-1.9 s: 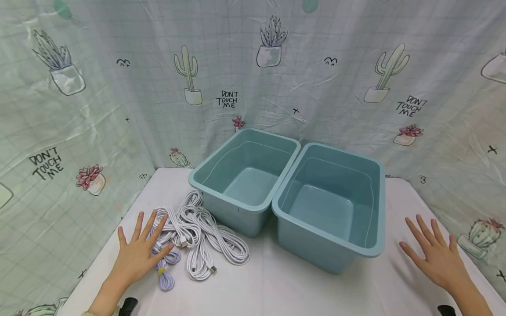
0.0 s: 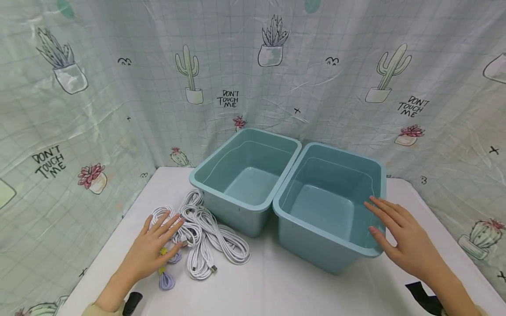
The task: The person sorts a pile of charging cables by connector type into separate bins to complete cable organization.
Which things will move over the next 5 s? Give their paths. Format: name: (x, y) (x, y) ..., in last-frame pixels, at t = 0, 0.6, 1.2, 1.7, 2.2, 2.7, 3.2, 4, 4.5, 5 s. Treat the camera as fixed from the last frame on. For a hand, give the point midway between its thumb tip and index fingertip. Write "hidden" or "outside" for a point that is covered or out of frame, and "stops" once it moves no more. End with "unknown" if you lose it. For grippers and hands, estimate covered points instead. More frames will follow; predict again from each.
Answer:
coiled white charging cable: (217, 233) (217, 233) (217, 233) (217, 233) (217, 233) (220, 237) (218, 237) (215, 234) (208, 231) (199, 226)
left hand: (180, 234) (194, 236) (211, 239) (219, 238) (220, 239) (221, 239) (221, 238) (211, 233) (203, 230) (190, 226)
right hand: (367, 219) (344, 224) (341, 222) (340, 221) unknown

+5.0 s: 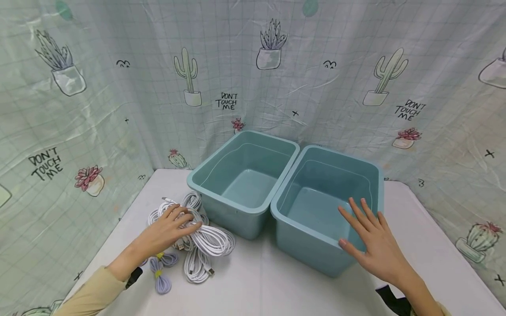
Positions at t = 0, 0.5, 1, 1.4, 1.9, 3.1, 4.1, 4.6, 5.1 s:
coiled white charging cable: (196, 229) (182, 220) (178, 207) (182, 192) (199, 178) (231, 159) (249, 191) stops
left hand: (188, 228) (175, 222) (171, 205) (174, 190) (193, 176) (228, 158) (238, 151) (235, 157) (223, 163)

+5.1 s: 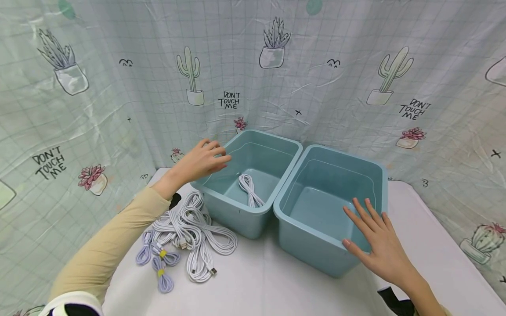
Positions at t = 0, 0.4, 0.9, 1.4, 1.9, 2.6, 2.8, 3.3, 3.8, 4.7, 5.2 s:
left hand: (225, 163) (214, 169) (206, 175) (203, 190) (201, 204) (208, 227) (209, 229) (211, 232) (210, 232) (216, 240) (216, 241)

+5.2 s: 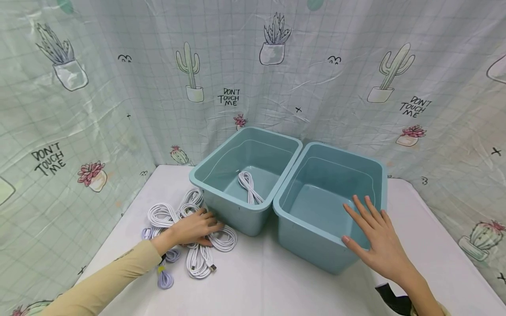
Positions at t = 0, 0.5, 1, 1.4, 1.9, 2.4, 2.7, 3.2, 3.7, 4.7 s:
coiled white charging cable: (209, 228) (209, 228) (210, 226) (210, 224) (208, 224) (207, 224) (205, 223) (203, 221) (200, 216) (207, 215)
left hand: (215, 238) (215, 237) (216, 231) (215, 229) (216, 231) (214, 232) (214, 232) (213, 229) (213, 220) (216, 216)

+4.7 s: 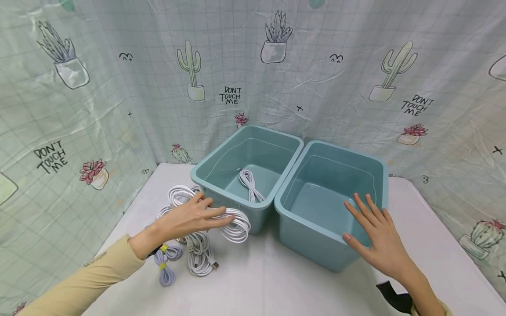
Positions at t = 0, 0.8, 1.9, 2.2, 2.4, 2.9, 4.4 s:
coiled white charging cable: (210, 213) (204, 202) (207, 172) (209, 163) (212, 158) (226, 148) (246, 138)
left hand: (218, 215) (210, 205) (212, 176) (216, 166) (220, 160) (234, 151) (259, 142)

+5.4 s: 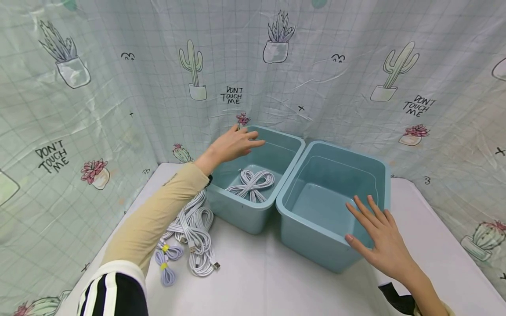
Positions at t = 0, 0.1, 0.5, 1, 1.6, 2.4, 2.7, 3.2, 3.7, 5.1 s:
left hand: (256, 148) (255, 148) (245, 153) (229, 162) (213, 176) (202, 199) (198, 205) (187, 215) (179, 217) (182, 228)

